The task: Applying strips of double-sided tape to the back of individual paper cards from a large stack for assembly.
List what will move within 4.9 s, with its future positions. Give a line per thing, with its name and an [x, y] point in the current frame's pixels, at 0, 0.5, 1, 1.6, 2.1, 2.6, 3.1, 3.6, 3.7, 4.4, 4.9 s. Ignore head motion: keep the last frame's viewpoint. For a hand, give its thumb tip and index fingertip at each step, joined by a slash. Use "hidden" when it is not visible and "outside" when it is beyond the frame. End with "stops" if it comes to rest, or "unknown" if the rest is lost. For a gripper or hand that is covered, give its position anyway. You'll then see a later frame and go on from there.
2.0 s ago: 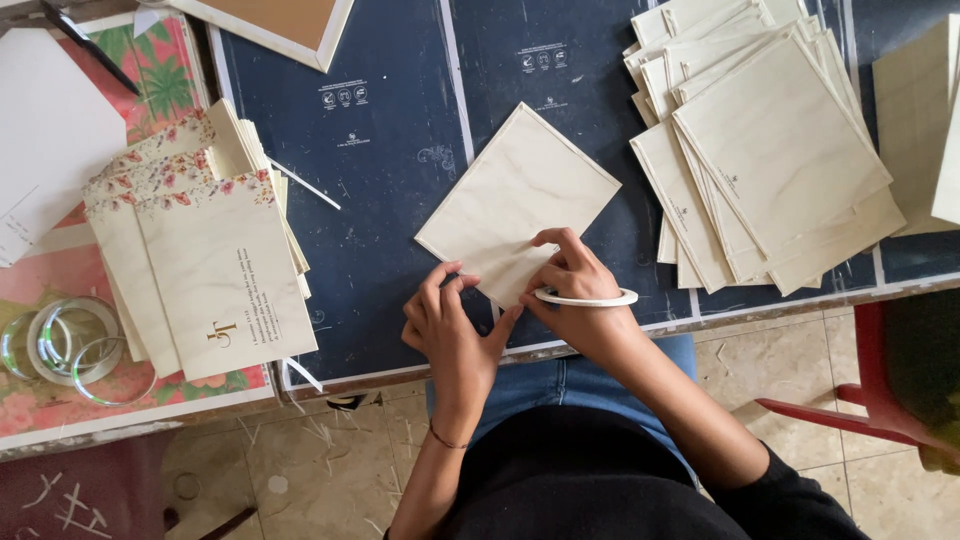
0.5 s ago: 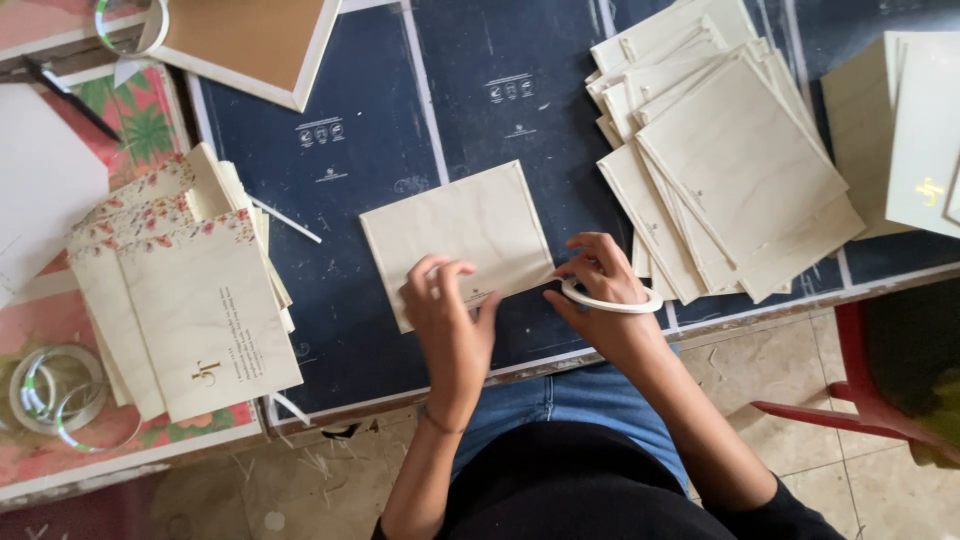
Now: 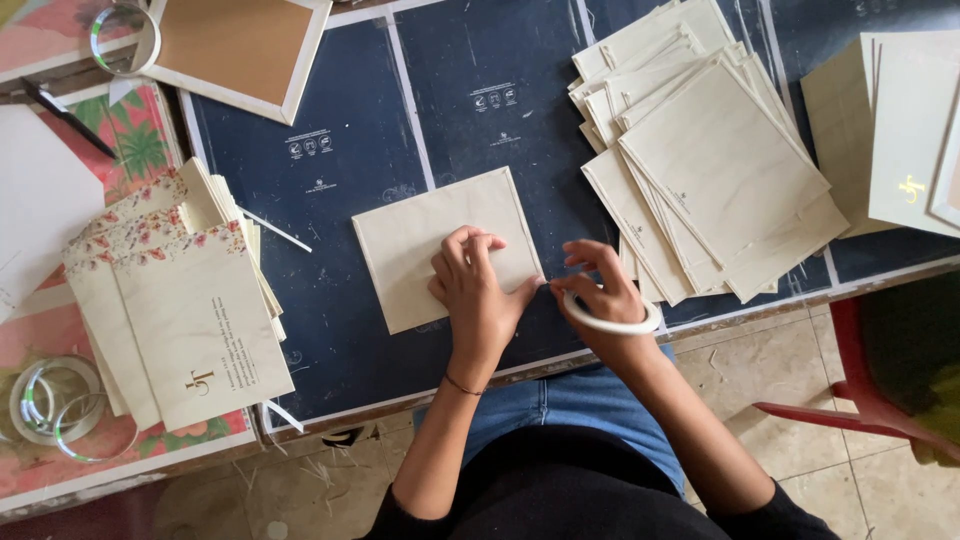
white double-sided tape roll: [612, 314] [649, 397] [828, 309] [767, 317] [563, 376] [545, 383] [648, 342] [614, 362] [585, 373] [561, 379] [552, 352]
cream floral invitation card: [447, 249] [520, 355] [715, 200] [740, 191] stops
cream floral invitation card: [201, 326] [201, 326] [194, 331] [449, 283] [488, 270] [491, 271] [491, 269] [500, 263] [504, 259] [492, 256] [493, 258]
left hand: [541, 283]/[500, 252] [579, 471]/[576, 365] [300, 310]/[191, 324] [418, 325]/[386, 285] [461, 354]/[456, 351] [474, 365]/[457, 351] [468, 362]/[462, 354] [452, 344]/[435, 335] [426, 315]/[402, 299] [478, 353]/[452, 324] [486, 353]/[450, 327]
right hand: [559, 283]/[559, 285] [582, 387]/[594, 353] [761, 254]/[820, 234] [716, 264]/[729, 247] [492, 368]/[497, 362] [477, 367]/[483, 362] [584, 320]/[590, 322] [562, 340]/[570, 343] [528, 354]/[540, 357] [501, 353]/[501, 351] [489, 345]/[500, 340]

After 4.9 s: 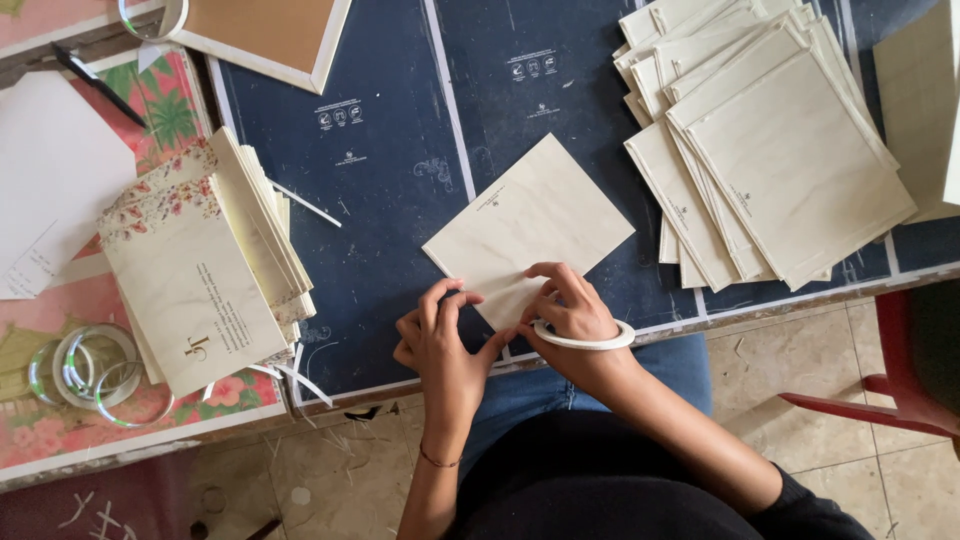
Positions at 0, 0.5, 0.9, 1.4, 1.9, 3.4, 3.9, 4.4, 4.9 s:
white double-sided tape roll: [583, 334] [700, 245] [685, 251] [577, 350] [601, 335] [604, 332] [593, 354] [583, 323] [691, 213]
left hand: [514, 333]/[478, 306] [512, 334]/[479, 306] [495, 324]/[466, 297] [513, 305]/[499, 297] [515, 325]/[498, 295] [492, 290]/[468, 270] [506, 323]/[480, 300] stops
right hand: [518, 325]/[530, 320] [630, 230]/[642, 230] [625, 237]/[635, 236] [512, 340]/[518, 317] [534, 311]/[542, 310] [548, 319]/[555, 320] [524, 332]/[525, 319] [517, 313]/[527, 308] [623, 208]/[624, 209]

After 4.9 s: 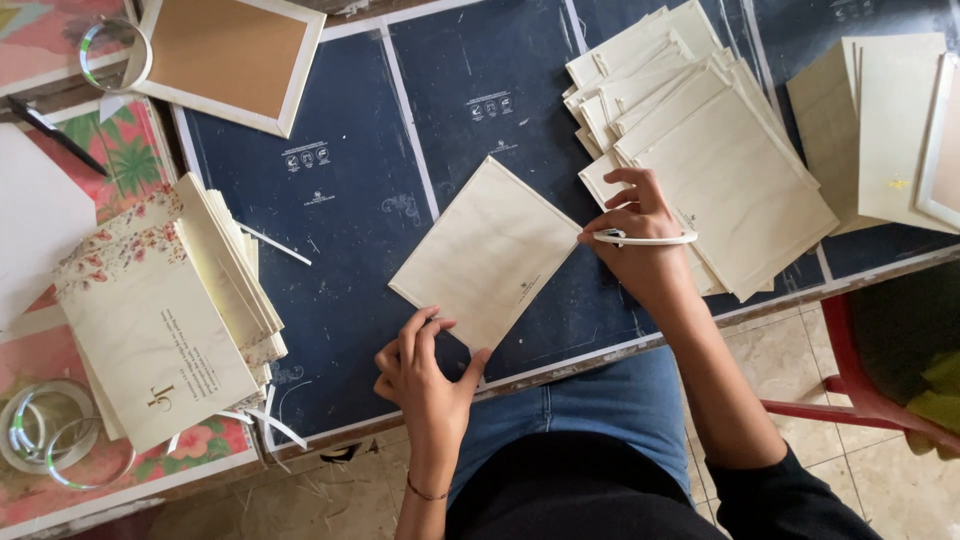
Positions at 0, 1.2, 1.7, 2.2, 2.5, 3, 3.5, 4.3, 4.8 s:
white double-sided tape roll: [645, 237] [619, 297] [645, 371] [696, 397] [817, 309] [769, 328] [567, 379] [635, 344] [634, 335]
cream floral invitation card: [486, 258] [455, 253] [456, 255] [561, 341] [729, 173] [725, 189] stops
cream floral invitation card: [156, 337] [156, 337] [156, 337] [156, 337] [153, 343] [360, 269] [484, 272] stops
left hand: [486, 351]/[456, 332] [526, 291]/[505, 264] [544, 288]/[501, 228] [532, 397]/[504, 332] [272, 319]/[170, 335] [343, 357]/[307, 335] [463, 359]/[454, 350] [471, 373]/[457, 356] [474, 371]/[457, 356]
right hand: [584, 235]/[584, 236] [563, 279]/[564, 268] [574, 332]/[576, 328] [623, 363]/[658, 339] [762, 246]/[823, 235] [731, 257]/[738, 248] [496, 372]/[500, 365] [570, 323]/[577, 317] [575, 314]/[588, 313]

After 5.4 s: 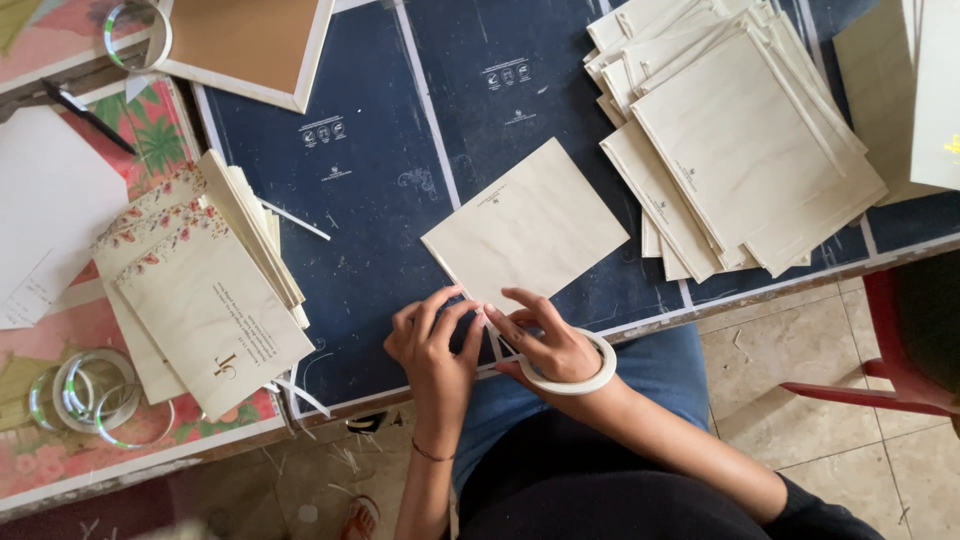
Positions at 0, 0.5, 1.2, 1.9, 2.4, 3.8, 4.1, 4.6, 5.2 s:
white double-sided tape roll: [567, 361] [577, 337] [692, 260] [601, 332] [597, 353] [642, 247] [593, 322] [564, 354] [550, 321]
cream floral invitation card: [523, 235] [526, 237] [527, 237] [508, 241] [489, 233] [486, 237] [506, 224] [489, 242] [489, 241]
left hand: [486, 313]/[479, 308] [498, 331]/[478, 308] [503, 331]/[478, 311] [459, 285]/[444, 270] [500, 320]/[483, 301] [514, 326]/[487, 304] [453, 291]/[433, 272] [480, 334]/[458, 318] [488, 333]/[460, 317]
right hand: [496, 355]/[489, 312] [508, 321]/[520, 316] [623, 248]/[631, 243] [552, 327]/[559, 328] [528, 336]/[526, 318] [592, 235]/[596, 244] [544, 318]/[550, 320] [502, 344]/[499, 331] [496, 320]/[501, 317]

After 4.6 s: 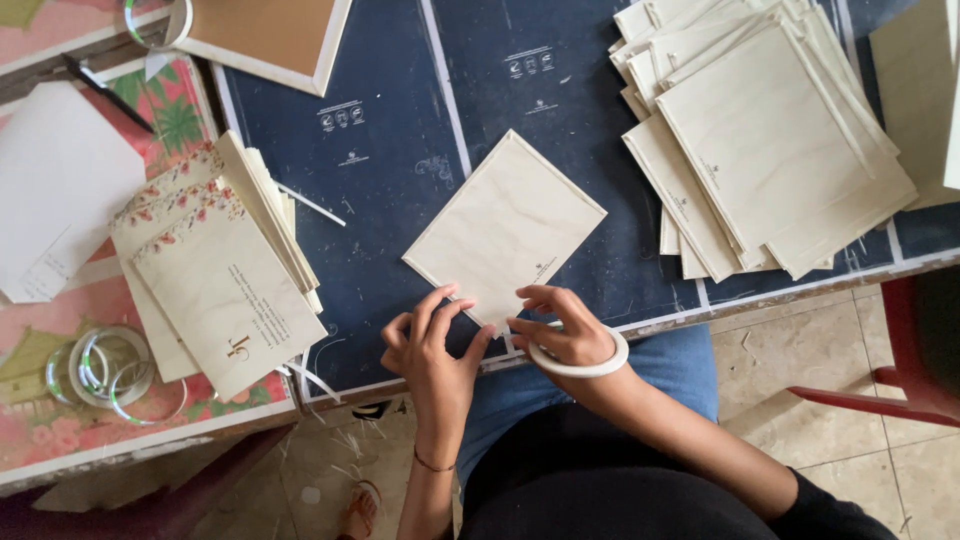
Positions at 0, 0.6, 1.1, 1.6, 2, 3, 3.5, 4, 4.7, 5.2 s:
white double-sided tape roll: [578, 349] [564, 316] [671, 215] [623, 286] [633, 302] [636, 269] [667, 233] [933, 265] [806, 282] [641, 344]
cream floral invitation card: [504, 234] [503, 233] [500, 235] [479, 242] [484, 240] [482, 240] [514, 240] [757, 154] stops
cream floral invitation card: [228, 295] [228, 295] [228, 295] [228, 295] [228, 295] [228, 295] [228, 295] [248, 300] [425, 257] [506, 233]
left hand: [492, 326]/[471, 309] [500, 326]/[473, 308] [499, 330]/[470, 310] [427, 319]/[405, 308] [559, 287]/[548, 256] [568, 286]/[544, 259] [531, 292]/[511, 253] [304, 336]/[294, 322] [469, 305]/[449, 301] [489, 310]/[442, 272]
right hand: [515, 337]/[512, 324] [509, 313]/[514, 309] [600, 214]/[612, 211] [571, 278]/[576, 277] [576, 289]/[578, 283] [574, 238]/[576, 234] [591, 212]/[608, 193] [861, 197]/[929, 183] [721, 234]/[778, 195] [559, 314]/[558, 306]

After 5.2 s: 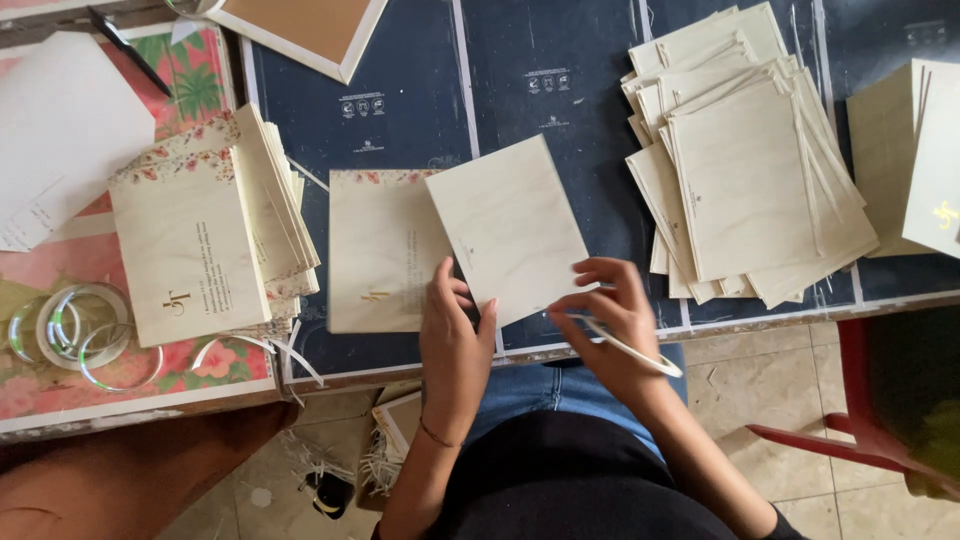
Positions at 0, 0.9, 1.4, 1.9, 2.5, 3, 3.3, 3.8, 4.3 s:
white double-sided tape roll: [630, 347] [586, 335] [671, 300] [651, 314] [582, 361] [592, 331] [584, 321] [678, 243] [677, 227]
cream floral invitation card: [510, 233] [519, 224] [520, 227] [525, 220] [524, 229] stops
left hand: [487, 304]/[446, 262] [490, 319]/[479, 303] [493, 319]/[479, 305] [483, 308]/[470, 293] [500, 314]/[484, 295] [507, 330]/[484, 298] stops
right hand: [554, 312]/[555, 304] [524, 302]/[527, 293] [606, 280]/[620, 279] [596, 287]/[610, 291] [523, 335]/[519, 331] [529, 308]/[533, 308] [518, 310]/[534, 307] [607, 236]/[614, 231] [615, 216]/[628, 215]

